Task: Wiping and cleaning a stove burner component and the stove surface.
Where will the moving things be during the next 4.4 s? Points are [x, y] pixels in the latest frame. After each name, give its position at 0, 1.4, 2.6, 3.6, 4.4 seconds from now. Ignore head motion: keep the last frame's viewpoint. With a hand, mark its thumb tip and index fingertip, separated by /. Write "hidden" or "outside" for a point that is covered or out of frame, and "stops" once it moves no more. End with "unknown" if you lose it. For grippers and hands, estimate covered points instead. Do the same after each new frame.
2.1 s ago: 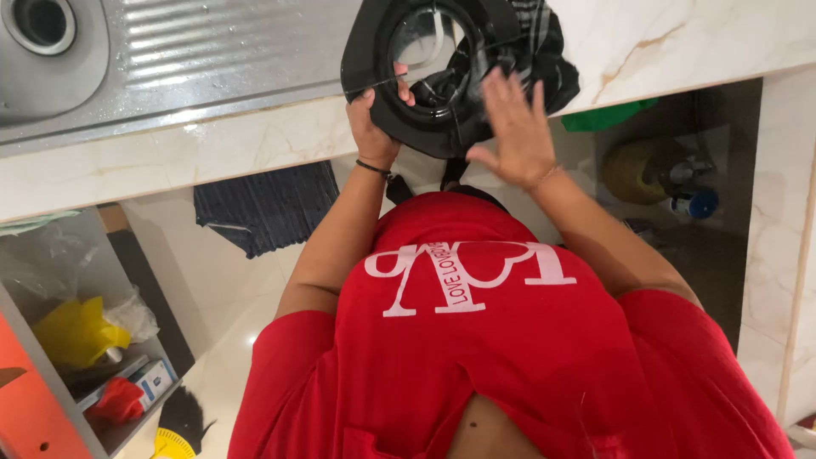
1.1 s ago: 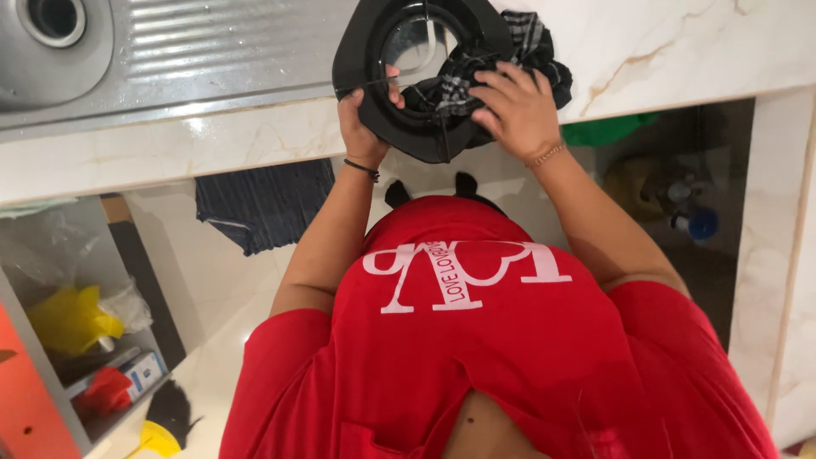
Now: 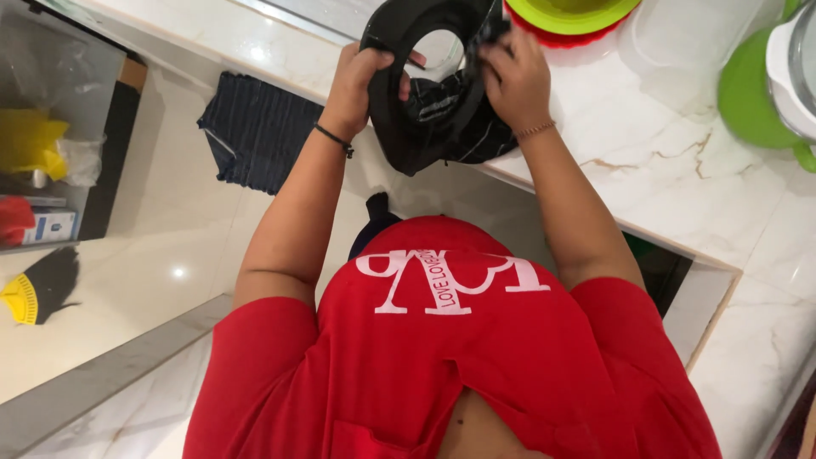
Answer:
black stove burner ring: [431, 74] [463, 68] [486, 127] [482, 106] [515, 77]
black checked cloth: [474, 105] [496, 104] [587, 108] [535, 109] [501, 107]
left hand: [383, 56]/[416, 62] [402, 95]/[423, 82] [450, 183]/[469, 141] [430, 151]/[442, 107] [449, 130]/[449, 89]
right hand: [490, 67]/[486, 51] [527, 41]/[535, 30] [697, 62]/[662, 64] [564, 30]/[560, 17] [572, 97]/[559, 84]

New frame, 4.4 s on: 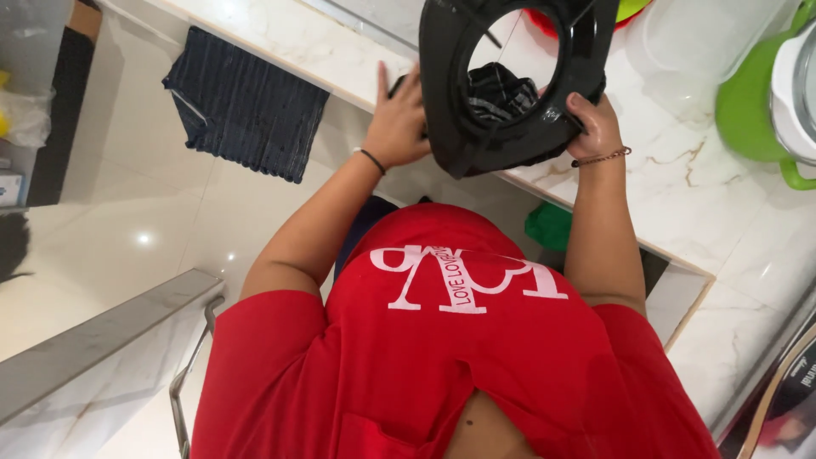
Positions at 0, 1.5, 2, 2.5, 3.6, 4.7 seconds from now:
black stove burner ring: [514, 66] [434, 49] [438, 58] stops
black checked cloth: [497, 99] [522, 99] [486, 86] [490, 84] [493, 91] [491, 92]
left hand: [441, 120]/[443, 76] [364, 61]/[399, 51] [376, 71]/[396, 59] stops
right hand: [571, 95]/[558, 78] [581, 84]/[600, 61] [449, 139]/[471, 84] [472, 121]/[466, 101] [463, 138]/[455, 104] [476, 134]/[469, 116]

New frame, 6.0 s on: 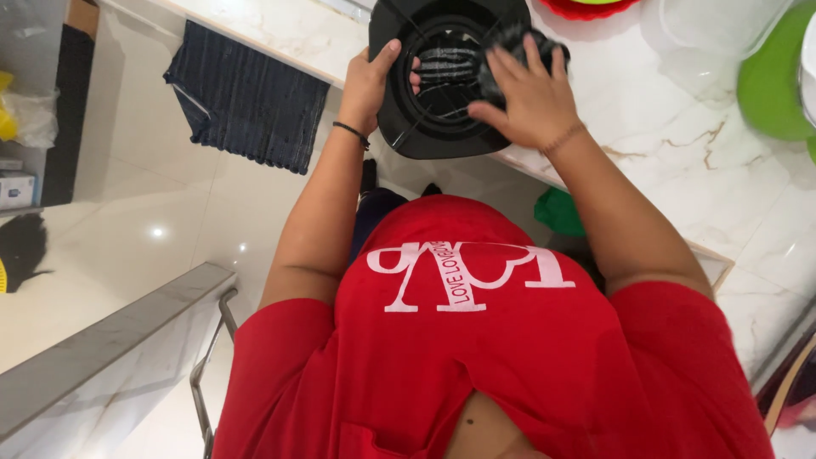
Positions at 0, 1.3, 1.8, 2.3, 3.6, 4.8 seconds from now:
black checked cloth: [497, 70] [491, 61] [487, 54] [485, 56] [488, 59] [503, 85]
left hand: [394, 40]/[404, 51] [393, 41]/[403, 50] [390, 39]/[402, 50] [389, 38]/[399, 49] [403, 66]/[374, 11] [405, 64]/[373, 6]
right hand: [470, 116]/[492, 58] [482, 103]/[499, 46] [473, 85]/[493, 30] [474, 81]/[499, 22] [511, 69]/[492, 45] [505, 116]/[519, 104]

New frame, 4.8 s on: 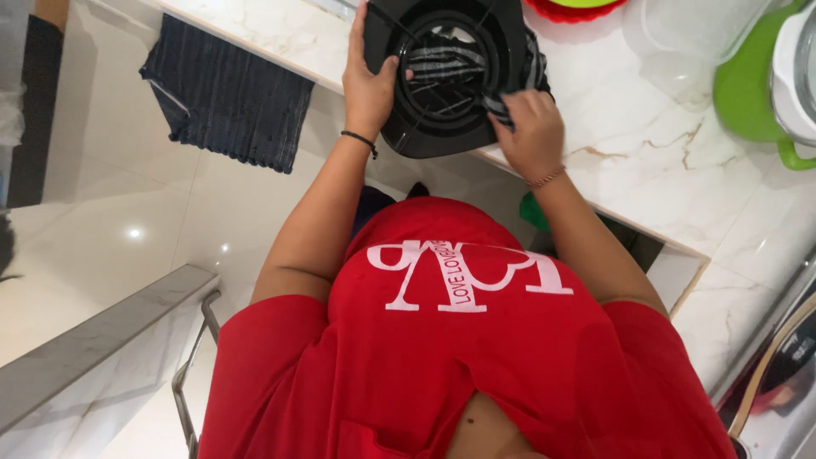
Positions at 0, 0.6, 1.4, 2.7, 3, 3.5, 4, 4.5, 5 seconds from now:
black stove burner ring: [446, 70] [465, 67] [441, 99] outside outside outside outside outside outside
black checked cloth: [491, 83] [571, 48] [473, 49] [491, 36] [446, 48] [430, 69] [431, 60] [440, 46] [411, 15]
left hand: [392, 62]/[360, 2] [410, 68]/outside [402, 98]/[421, 26] outside outside outside outside outside outside
right hand: [493, 114]/[506, 102] [617, 24]/outside [498, 56]/[514, 31] outside [468, 33]/outside [431, 34]/[465, 0] [429, 5]/outside outside outside

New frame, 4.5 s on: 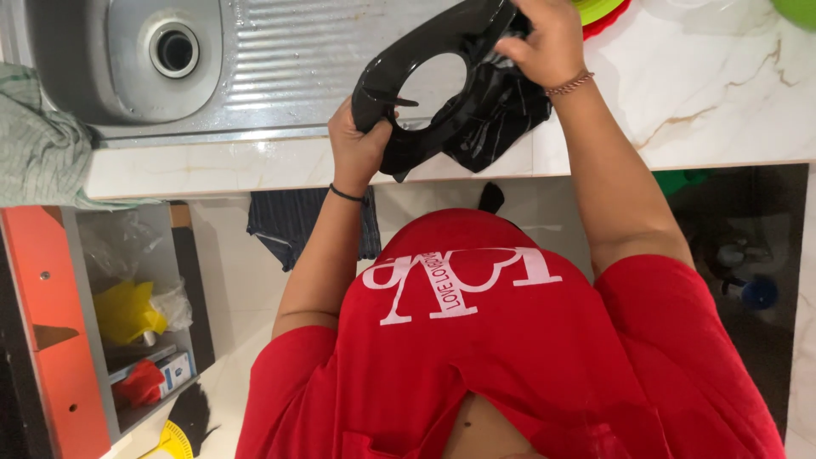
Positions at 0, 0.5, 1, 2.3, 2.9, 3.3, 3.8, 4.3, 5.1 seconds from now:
black stove burner ring: [433, 87] [448, 90] [447, 94] [445, 101] [444, 94] [446, 84] [454, 94] [439, 94] [426, 98]
black checked cloth: [500, 112] [491, 115] [485, 124] [486, 125] [484, 114] [513, 99] [547, 83] [540, 91] [497, 118]
left hand: [381, 122]/[390, 104] [401, 121]/[408, 101] [412, 118]/[422, 99] [422, 129]/[432, 106] [416, 134]/[424, 113] [414, 129]/[419, 109] [409, 130]/[413, 116] [397, 138]/[402, 123] [397, 147]/[397, 126]
right hand: [500, 42]/[509, 8] [512, 58]/[516, 27] [473, 66]/[470, 23] [428, 74]/[447, 56] [469, 17]/[480, 16] unknown

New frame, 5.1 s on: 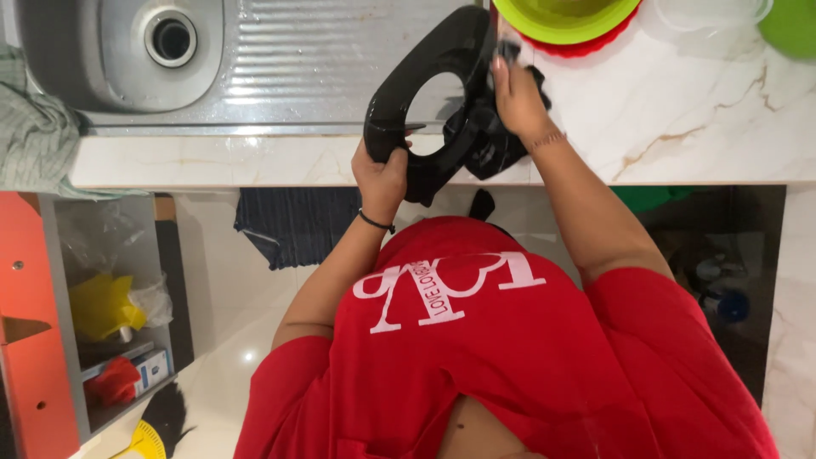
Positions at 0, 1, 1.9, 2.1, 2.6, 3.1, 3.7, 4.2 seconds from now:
black stove burner ring: [431, 102] [431, 102] [438, 103] [438, 102] [437, 101] [446, 108] [441, 101] [429, 75]
black checked cloth: [497, 125] [494, 134] [501, 131] [499, 127] [501, 132] [485, 137] [491, 101] [480, 124]
left hand: [399, 149]/[400, 129] [401, 138]/[400, 116] [407, 147]/[409, 126] [408, 145]/[410, 124] [408, 146]/[409, 119] [419, 151]/[425, 128] [414, 142]/[413, 116] [372, 116]/[416, 106]
right hand: [498, 55]/[496, 69] [478, 91]/[478, 86] [503, 85]/[509, 73] [491, 53]/[500, 39] [484, 74]/[495, 60] [455, 80]/[431, 75] [533, 19]/[530, 11] [418, 162]/[414, 136]

